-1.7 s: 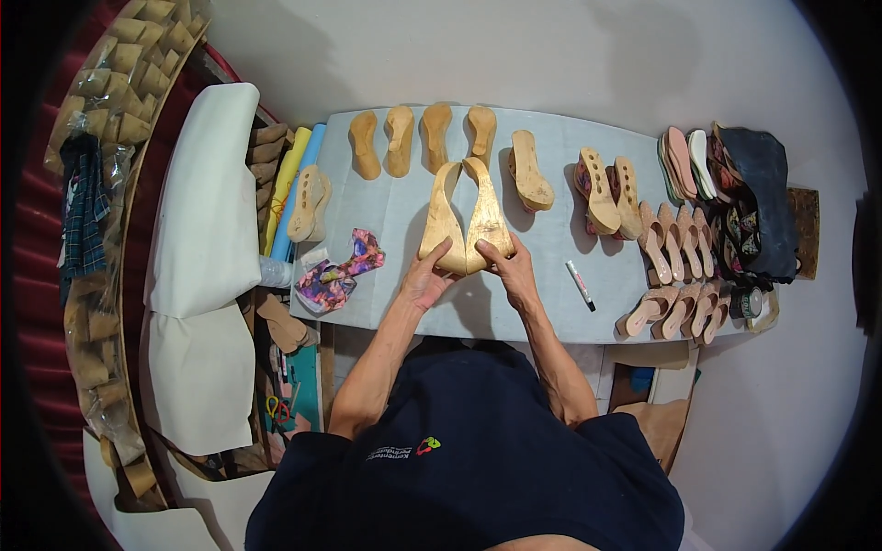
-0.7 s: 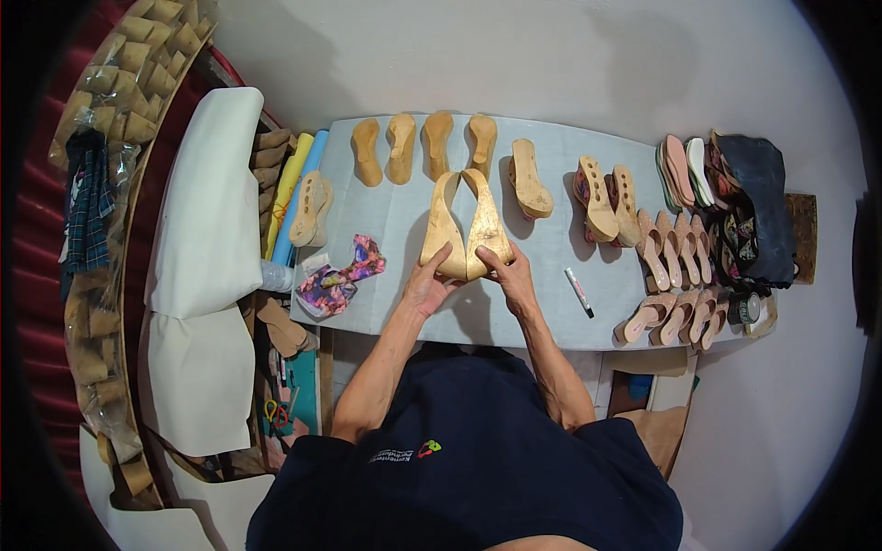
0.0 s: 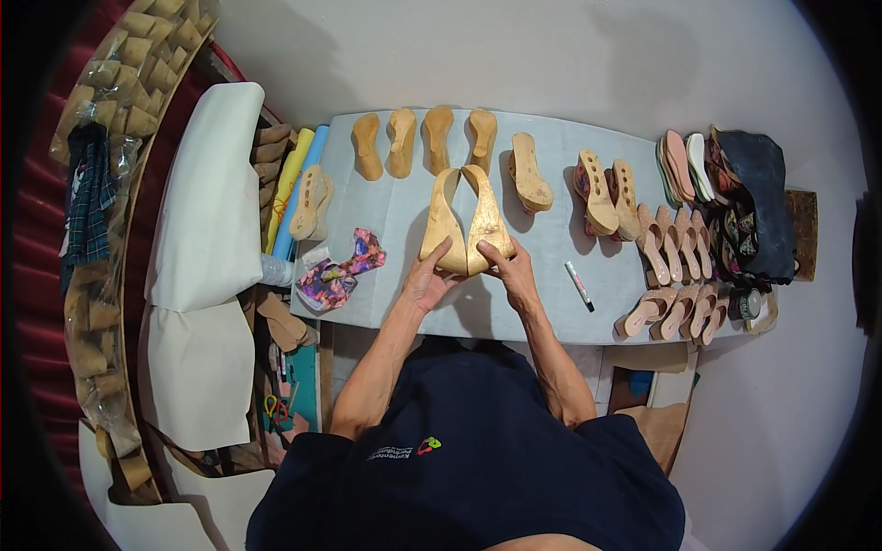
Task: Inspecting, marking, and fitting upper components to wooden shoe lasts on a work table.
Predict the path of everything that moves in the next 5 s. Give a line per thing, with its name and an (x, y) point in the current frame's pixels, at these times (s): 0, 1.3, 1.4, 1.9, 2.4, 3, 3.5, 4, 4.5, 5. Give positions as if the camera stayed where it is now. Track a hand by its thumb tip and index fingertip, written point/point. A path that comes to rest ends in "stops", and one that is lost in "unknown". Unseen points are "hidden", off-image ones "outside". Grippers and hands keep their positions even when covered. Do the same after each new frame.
wooden wedge sole with holes: hidden (396, 234) (393, 240) (414, 265) (432, 263) (436, 261) (437, 260) (438, 258) (430, 261) (419, 257)
wooden wedge sole with holes: (487, 226) (515, 251) (513, 248) (506, 250) (479, 252) (471, 253) (466, 252) (465, 252) (474, 255) (499, 244)
right hand: (482, 244)/(486, 235) (554, 252)/(522, 242) (552, 251)/(522, 239) (509, 265)/(507, 237) (481, 280)/(483, 247) (475, 282)/(476, 248) (473, 282)/(472, 248) (473, 282)/(471, 247) (486, 285)/(478, 250) (503, 279)/(504, 252)

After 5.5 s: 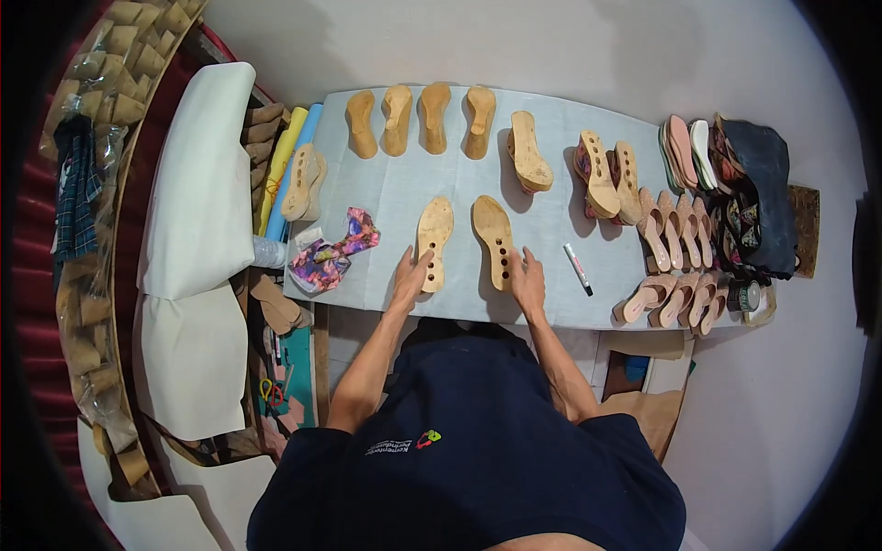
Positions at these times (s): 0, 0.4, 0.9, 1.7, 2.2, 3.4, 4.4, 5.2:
wooden wedge sole with holes: (433, 244) (432, 244) (431, 241) (425, 222) (431, 221) (435, 219) (437, 221) (497, 223)
wooden wedge sole with holes: (495, 241) (494, 242) (492, 237) (491, 215) (489, 214) hidden (485, 216) (560, 213)
left hand: (431, 251)/(416, 249) (413, 267)/(427, 272) (423, 264)/(432, 263) (437, 243)/(437, 229) (441, 241)/(440, 227) (445, 240)/(444, 227) (446, 240)/(446, 227) (487, 282)/(476, 236)
right hand: (510, 254)/(522, 249) (520, 263)/(495, 277) (508, 259)/(493, 262) (481, 243)/(486, 232) (479, 243)/(484, 233) unknown

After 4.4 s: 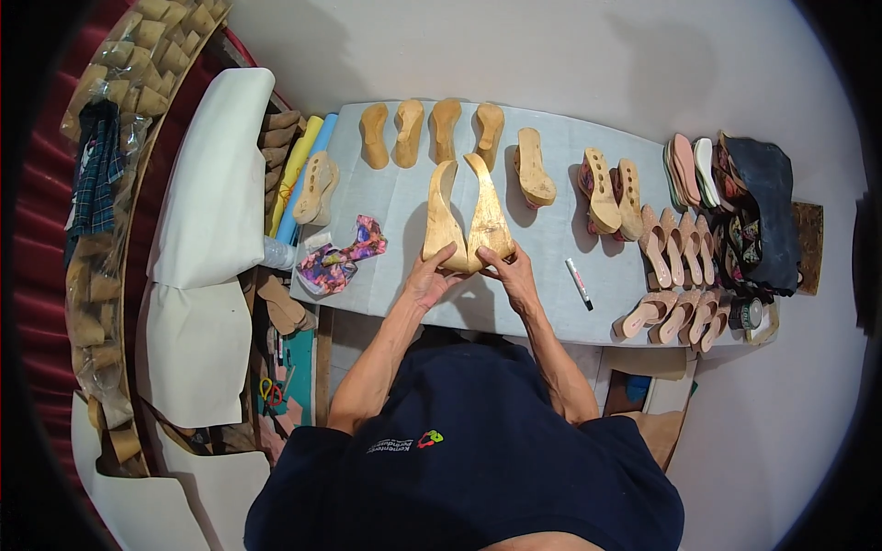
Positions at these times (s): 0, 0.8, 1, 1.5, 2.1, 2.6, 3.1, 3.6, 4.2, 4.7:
wooden wedge sole with holes: (442, 225) (499, 227) (489, 218) (446, 244) (439, 239) stops
wooden wedge sole with holes: (488, 220) (558, 221) (546, 209) (497, 249) (511, 240) stops
wedge sole with white covering: hidden hidden hidden (117, 424) (117, 424) (117, 424) (117, 424) (119, 431) (148, 431) (234, 415)
wooden wedge sole with stained toe: hidden hidden hidden (90, 406) (90, 406) (90, 406) (90, 406) (90, 410) (104, 434) (233, 386)
left hand: (452, 246)/(453, 235) (488, 287)/(480, 242) (485, 278)/(471, 233) (432, 253)/(454, 251) (411, 272)/(436, 275) (152, 422)/(142, 451) (126, 419)/(122, 444) (153, 427)/(140, 449) (140, 441)/(139, 400) (281, 423)/(234, 387)
right hand: (483, 249)/(489, 237) (508, 277)/(501, 241) (506, 270)/(499, 237) (530, 260)/(513, 264) (546, 254)/(529, 267) (366, 319)/(379, 333) (266, 391)/(274, 383) (126, 419)/(89, 401) (152, 436)/(127, 425) (302, 414)/(304, 386)

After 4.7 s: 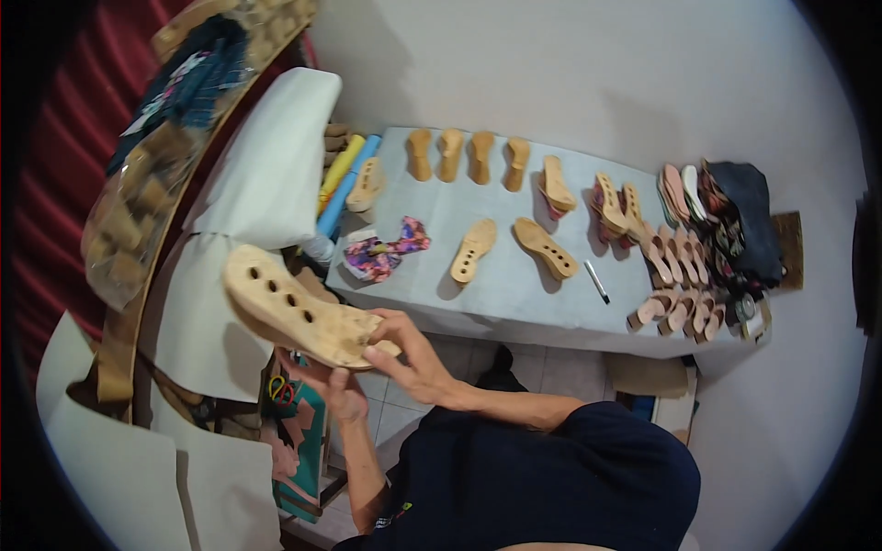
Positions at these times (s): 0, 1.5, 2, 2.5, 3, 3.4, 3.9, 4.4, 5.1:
wedge sole with white covering: (296, 344) (509, 267) (489, 234) (488, 279) (490, 278) (493, 275) (496, 286) (496, 286) (503, 289)
wooden wedge sole with stained toe: (303, 311) (596, 296) (601, 283) stops
left hand: (342, 369)/(280, 339) (475, 293)/(501, 284) (459, 251)/(486, 247) (473, 238)/(483, 234) (476, 242)/(486, 240) (486, 242)/(489, 229) (487, 245)/(490, 233) (504, 268)/(487, 237) (518, 275)/(493, 237)
right hand: (368, 359)/(375, 330) (592, 254)/(597, 252) (543, 236)/(544, 230) (496, 259)/(496, 256) (512, 251)/(509, 256) (534, 212)/(528, 212) (524, 226)/(522, 208) (515, 227)/(512, 223) (514, 241)/(512, 233)

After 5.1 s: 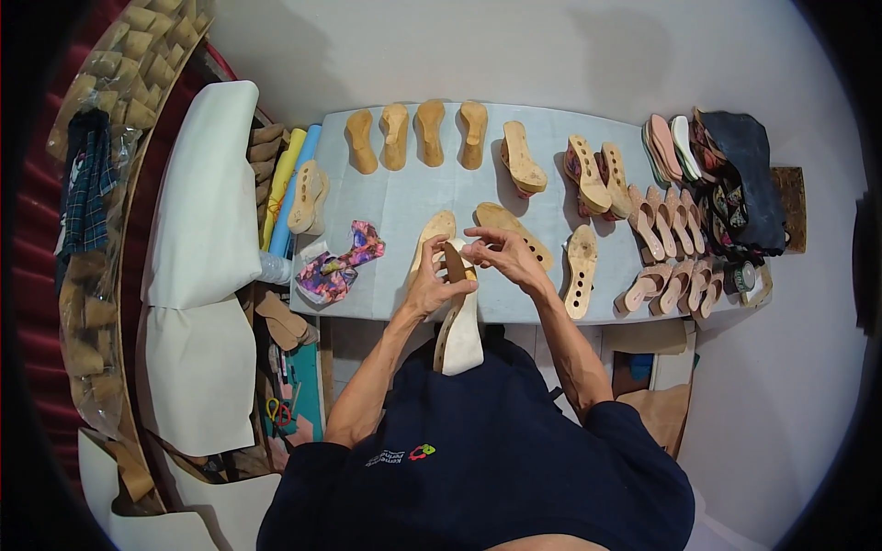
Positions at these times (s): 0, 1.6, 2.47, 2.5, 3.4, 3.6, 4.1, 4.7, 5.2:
left hand: (476, 288)/(447, 239) (474, 287)/(463, 247) (461, 268)/(464, 252) (463, 268)/(465, 253) (467, 267)/(464, 256) (466, 267)/(462, 255) (468, 278)/(461, 253) (473, 287)/(461, 242) (471, 286)/(462, 246)
right hand: (466, 252)/(467, 234) (484, 267)/(481, 259) (478, 280)/(474, 272) (478, 280)/(475, 272) (481, 284)/(473, 276) (482, 285)/(471, 274) (484, 285)/(475, 269) (476, 264)/(473, 273) (476, 270)/(477, 270)

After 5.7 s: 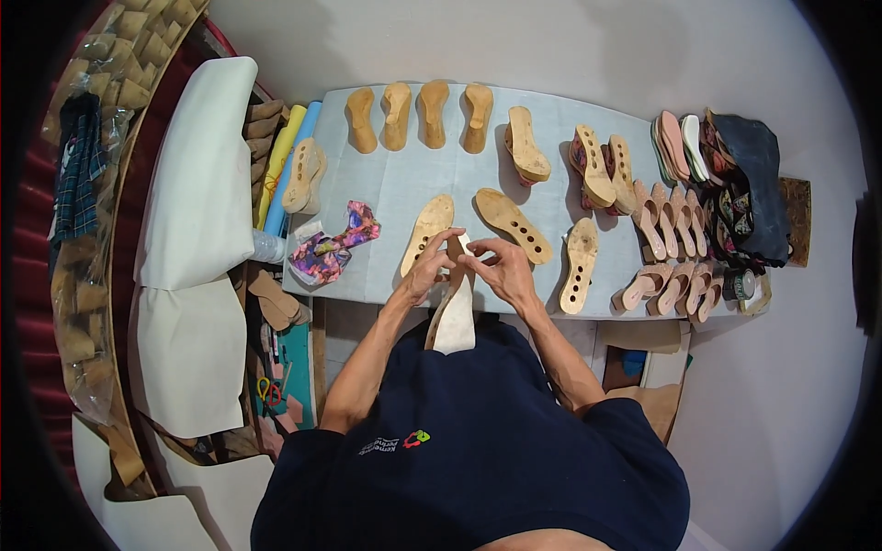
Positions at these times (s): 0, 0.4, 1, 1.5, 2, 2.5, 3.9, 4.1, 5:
wedge sole with white covering: (455, 298) (453, 297) (454, 299) (453, 297) (455, 299) (435, 284) (447, 278) (452, 283) (446, 251)
left hand: (448, 265)/(459, 234) (445, 252)/(454, 233) (459, 239)/(458, 239) (463, 243)/(457, 236) (470, 260)/(456, 237) (418, 249)/(417, 219) (409, 228)/(390, 212) (411, 227)/(390, 213) (412, 215)/(411, 184)
right hand: (465, 262)/(470, 245) (465, 263)/(469, 253) (473, 267)/(472, 261) (471, 266)/(468, 258) (478, 241)/(465, 252) (466, 264)/(464, 252) (484, 286)/(457, 297) (482, 283)/(456, 296) (480, 282)/(455, 265)

